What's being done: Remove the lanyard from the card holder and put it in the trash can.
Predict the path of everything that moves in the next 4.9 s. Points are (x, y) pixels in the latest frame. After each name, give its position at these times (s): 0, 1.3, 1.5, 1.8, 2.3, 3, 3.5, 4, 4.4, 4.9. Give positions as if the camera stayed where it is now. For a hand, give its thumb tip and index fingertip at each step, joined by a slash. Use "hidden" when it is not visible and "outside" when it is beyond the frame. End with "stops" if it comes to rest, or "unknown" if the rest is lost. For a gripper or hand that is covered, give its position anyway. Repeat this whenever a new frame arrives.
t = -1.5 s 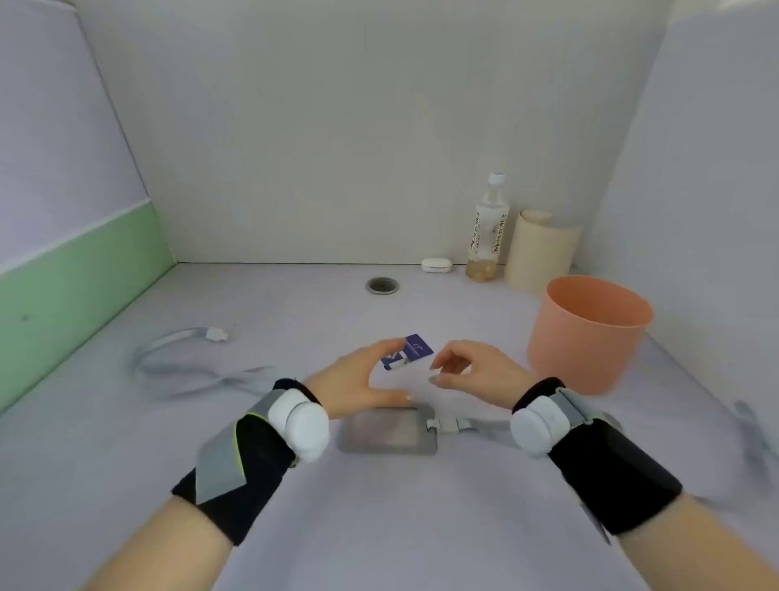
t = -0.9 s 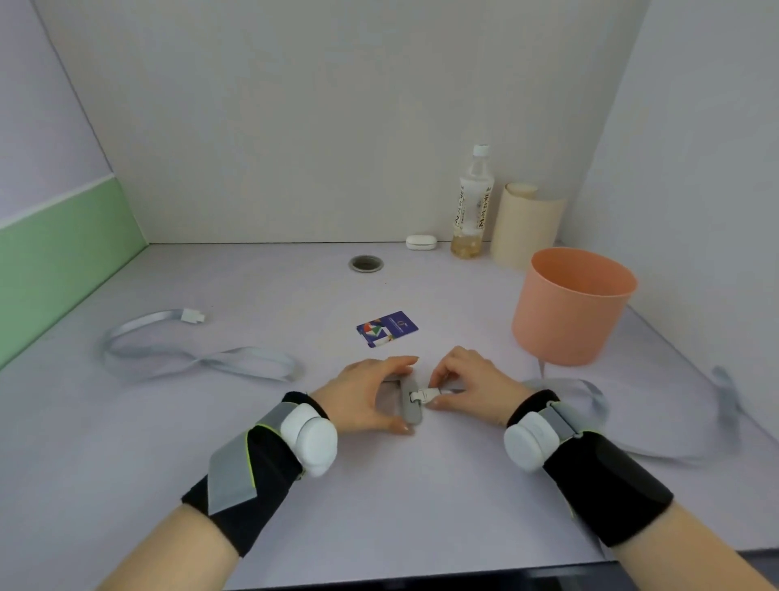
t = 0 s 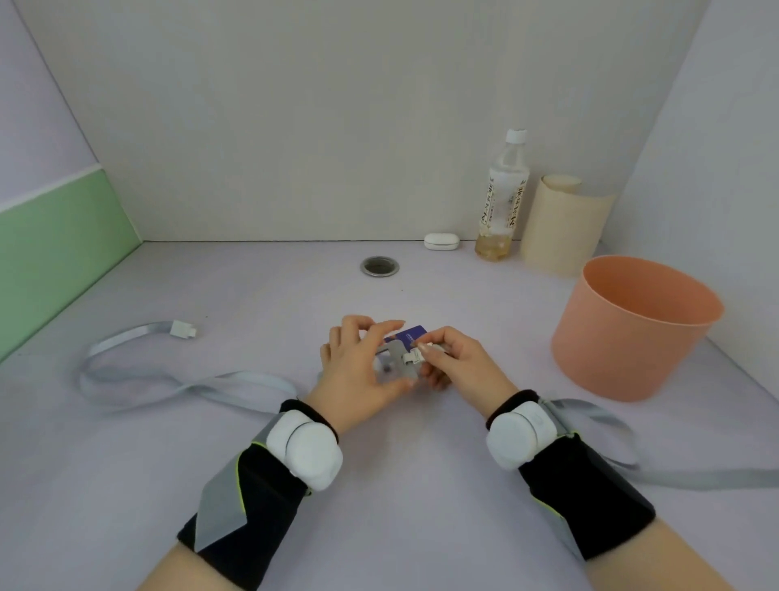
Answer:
gray card holder: (392, 362) (403, 327) (410, 295) (408, 295) (413, 304) (412, 293) (416, 284) (401, 285) (398, 288) (396, 314)
gray lanyard with white clip: (424, 355) (428, 281) (442, 284) (437, 296) (436, 307) (445, 299) (458, 288) (466, 287) (461, 303) (472, 300)
left hand: (416, 379)/(407, 317) (407, 281)/(420, 282) (406, 249)/(422, 249) (411, 266)/(421, 263) (405, 270)/(408, 273) (386, 262)/(426, 241) (423, 263)/(418, 207) (439, 305)/(421, 220) (427, 321)/(409, 239) (415, 345)/(411, 278)
right hand: (418, 345)/(415, 347) (406, 285)/(410, 270) (408, 259)/(414, 232) (412, 282)/(418, 251) (409, 277)/(408, 267) (419, 284)/(427, 255) (440, 262)/(439, 236) (439, 255)/(439, 229) (430, 274)/(433, 254) (453, 266)/(453, 254)

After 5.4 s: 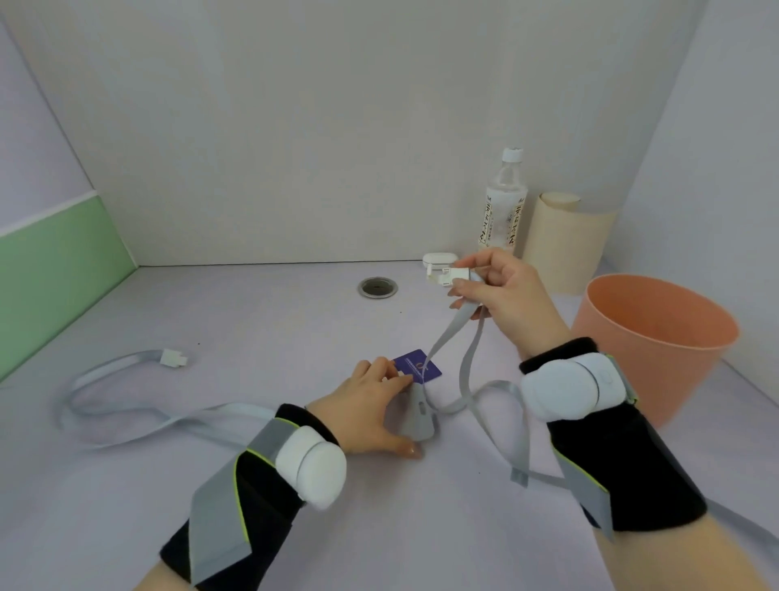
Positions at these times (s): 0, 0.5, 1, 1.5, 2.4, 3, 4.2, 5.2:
gray card holder: (399, 414) (383, 432) stops
gray lanyard with white clip: (466, 319) (448, 334) (458, 329) (443, 279) (415, 287) (396, 295) (581, 204) (673, 331)
left hand: (430, 456)/(421, 382) (402, 355)/(409, 350) (415, 263)/(425, 289) (356, 231)/(357, 256) (384, 266)/(403, 287) (353, 264)/(383, 274) (575, 176)/(582, 215) (678, 303)/(634, 329)
right hand: (452, 281)/(456, 267) (424, 302)/(426, 285) (415, 285)/(407, 264) (439, 257)/(421, 291) (394, 249)/(397, 261) (391, 299)/(406, 291) (577, 171)/(598, 154) (680, 233)/(689, 292)

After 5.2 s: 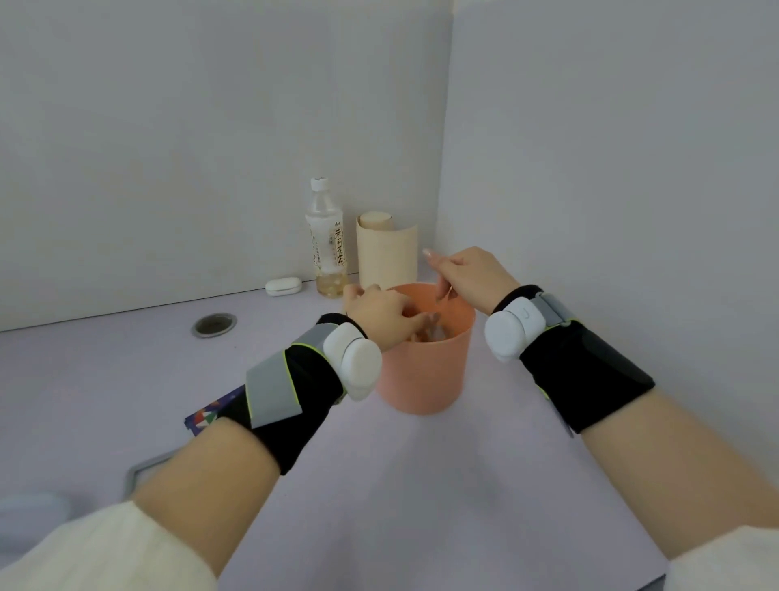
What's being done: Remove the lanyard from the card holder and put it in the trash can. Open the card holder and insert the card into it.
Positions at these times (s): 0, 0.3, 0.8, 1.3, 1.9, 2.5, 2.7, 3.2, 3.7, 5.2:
gray card holder: (152, 473) (152, 473) (152, 473) (173, 479) (166, 451) (150, 463) (154, 466) (160, 465) (170, 462) (162, 493)
left hand: (435, 305)/(408, 332) (407, 268)/(410, 279) (259, 308)/(261, 279) (204, 486)/(220, 399) (195, 470)/(193, 395) (186, 481)/(180, 397) (192, 483)/(187, 403) (199, 481)/(189, 407) (178, 462)/(170, 404) (18, 582)/(89, 474)
right hand: (425, 248)/(438, 295) (423, 235)/(424, 273) (291, 270)/(286, 293) (245, 388)/(240, 408) (222, 408)/(215, 419) (209, 436)/(188, 436) (201, 447)/(178, 441) (209, 446)/(177, 446) (217, 449)/(195, 451) (236, 431)/(244, 407)

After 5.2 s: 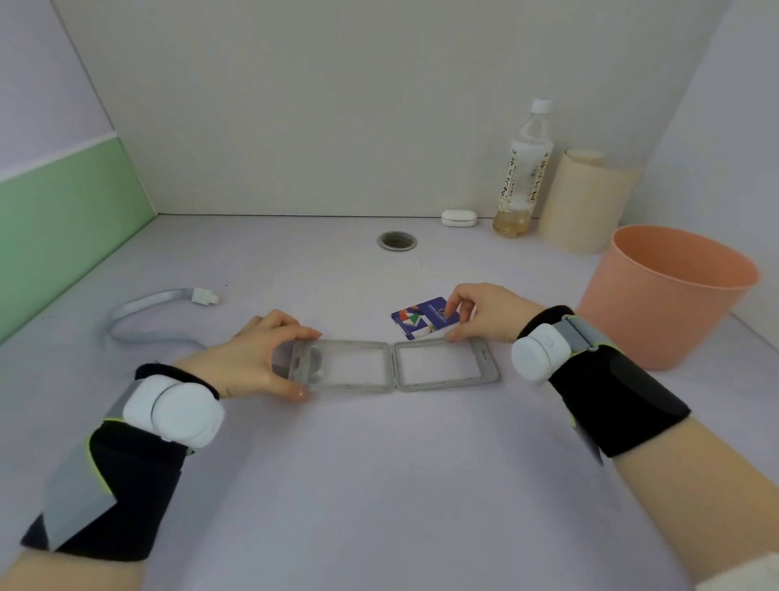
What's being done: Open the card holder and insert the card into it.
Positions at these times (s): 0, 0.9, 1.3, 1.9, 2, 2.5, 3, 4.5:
purple printed card: (425, 318) (426, 311) (428, 311) (431, 309) (433, 303) (451, 283) (448, 342) (427, 358)
left hand: (308, 395)/(330, 334) (424, 322)/(404, 296) (424, 326)/(403, 292) (424, 321)/(408, 283) (424, 313)/(406, 278) (367, 294)/(353, 269) (353, 395)/(363, 318) (338, 377)/(344, 309)
right hand: (442, 334)/(444, 315) (431, 325)/(429, 296) (429, 325)/(437, 293) (427, 327)/(430, 292) (429, 324)/(433, 287) (457, 284)/(450, 261) (452, 337)/(442, 320) (403, 402)/(396, 346)

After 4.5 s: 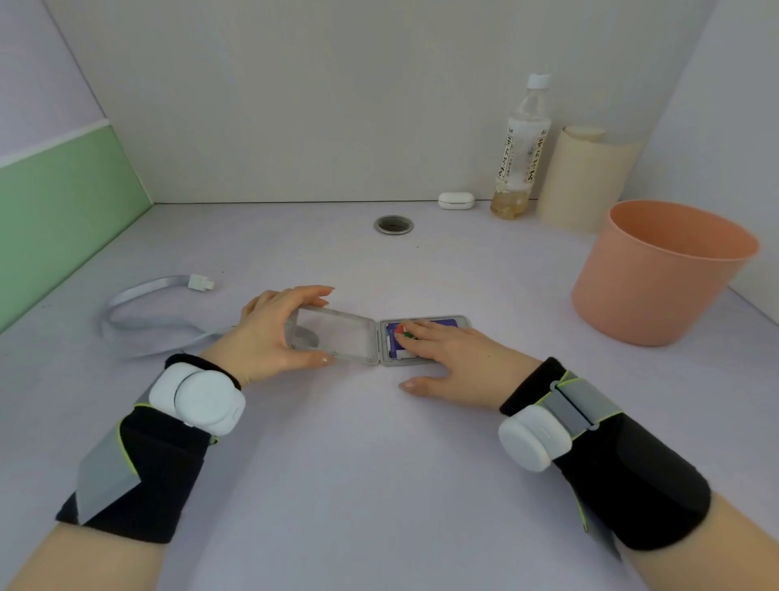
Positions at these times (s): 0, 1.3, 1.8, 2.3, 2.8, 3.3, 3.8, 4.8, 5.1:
gray card holder: (380, 340) (412, 330) (428, 321) (423, 328) (430, 329) (414, 339) (410, 302) (403, 302) (408, 311)
purple printed card: (421, 336) (429, 326) (429, 326) (429, 324) (433, 328) (419, 339) (413, 303) (407, 308) (414, 316)
left hand: (333, 357)/(338, 291) (398, 311)/(364, 213) (442, 340)/(430, 257) (432, 337)/(428, 283) (453, 348)/(425, 296) (405, 291)/(404, 294) (393, 257)/(401, 262) (392, 257)/(388, 277) (399, 260)/(403, 273)
right hand: (399, 381)/(392, 328) (451, 288)/(444, 313) (459, 280)/(437, 306) (451, 322)/(446, 299) (449, 308)/(452, 305) (413, 283)/(411, 286) (412, 263)/(406, 260) (424, 251)/(410, 267) (426, 250)/(425, 276)

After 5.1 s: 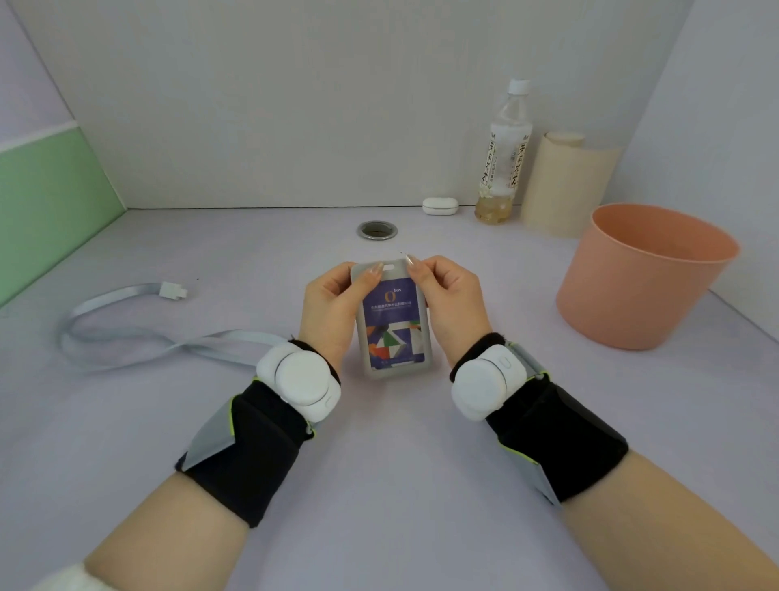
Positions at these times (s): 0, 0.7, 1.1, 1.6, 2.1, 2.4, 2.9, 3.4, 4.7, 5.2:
gray card holder: (391, 318) (386, 310) (396, 299) (390, 283) (383, 255) (383, 251) (399, 246) (425, 260) (400, 320) (395, 319)
purple printed card: (392, 323) (386, 315) (395, 304) (388, 288) (382, 261) (382, 257) (398, 251) (421, 262) (400, 326) (395, 324)
left hand: (379, 265)/(383, 278) (363, 255)/(369, 279) (369, 264)/(376, 289) (357, 256)/(372, 277) (356, 263)/(366, 284) (357, 258)/(367, 280) (379, 276)/(375, 306) (419, 309)/(394, 309) (395, 269)/(391, 284) (377, 261)/(379, 285)
right hand: (407, 254)/(407, 281) (403, 260)/(404, 285) (419, 251)/(413, 278) (412, 261)/(415, 287) (408, 264)/(405, 285) (412, 263)/(411, 284) (415, 267)/(407, 276) (402, 255)/(383, 269) (398, 265)/(403, 282) (403, 256)/(397, 280)

